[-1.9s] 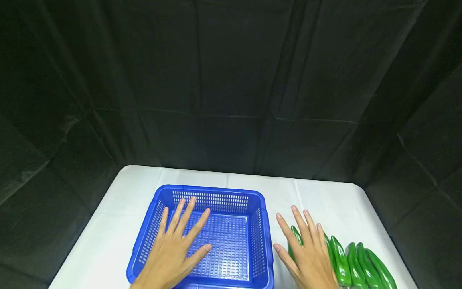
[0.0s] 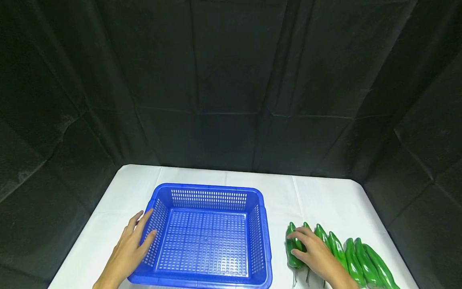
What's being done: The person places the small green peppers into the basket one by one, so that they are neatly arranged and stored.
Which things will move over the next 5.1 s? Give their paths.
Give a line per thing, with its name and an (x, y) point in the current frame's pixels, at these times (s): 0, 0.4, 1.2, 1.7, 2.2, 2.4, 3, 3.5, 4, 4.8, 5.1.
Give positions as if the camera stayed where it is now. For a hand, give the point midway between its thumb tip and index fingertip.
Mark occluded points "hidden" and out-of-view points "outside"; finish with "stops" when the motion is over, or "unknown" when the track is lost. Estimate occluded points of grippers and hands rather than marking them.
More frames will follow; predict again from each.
small green pepper: (293, 245) (291, 244) (288, 244) (288, 245) (292, 238) (293, 234) (293, 226) (285, 218) (280, 213) (272, 207) (267, 206)
right hand: (294, 240) (291, 240) (287, 239) (287, 239) (290, 232) (291, 228) (291, 220) (284, 212) (279, 207) (272, 203) (267, 201)

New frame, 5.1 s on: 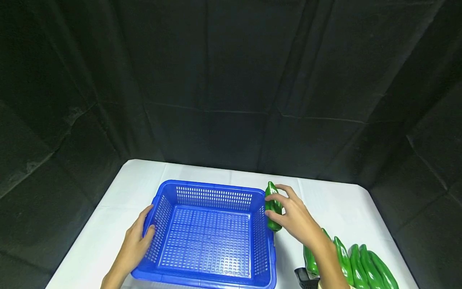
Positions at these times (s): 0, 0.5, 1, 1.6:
small green pepper: (273, 207) (266, 203) (259, 201) (249, 199)
right hand: (272, 202) (265, 200) (258, 197) (249, 196)

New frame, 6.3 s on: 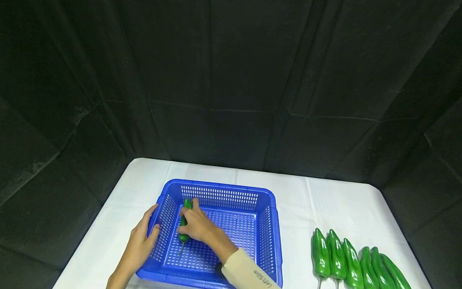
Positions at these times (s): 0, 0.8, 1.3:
right hand: (190, 219) (191, 216) (200, 204)

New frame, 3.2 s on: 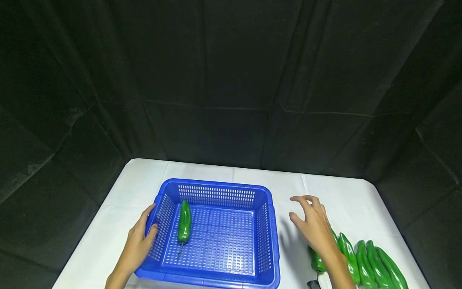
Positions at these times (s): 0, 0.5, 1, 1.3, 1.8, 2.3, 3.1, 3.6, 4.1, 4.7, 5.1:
small green pepper: (317, 250) (317, 250) (316, 248) (314, 248) (314, 248) (315, 243) (315, 233) (311, 223) (304, 212) (286, 198) (273, 191)
right hand: (296, 202) (311, 220) (313, 230) (311, 232) (311, 231) (313, 226) (314, 215) (311, 207) (303, 196) (287, 182) (273, 177)

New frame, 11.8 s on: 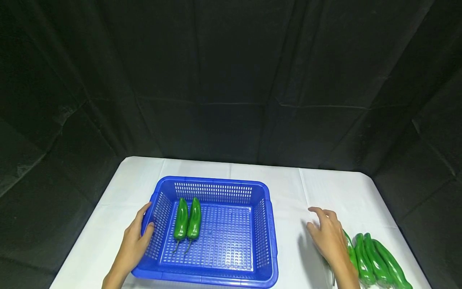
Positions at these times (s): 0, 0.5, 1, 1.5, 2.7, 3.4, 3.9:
small green pepper: (329, 245) (328, 244) (325, 244) (325, 244) (322, 229) (312, 211) (303, 200)
right hand: (314, 212) (326, 225) (325, 230) (326, 230) (323, 216) (313, 199) (304, 189)

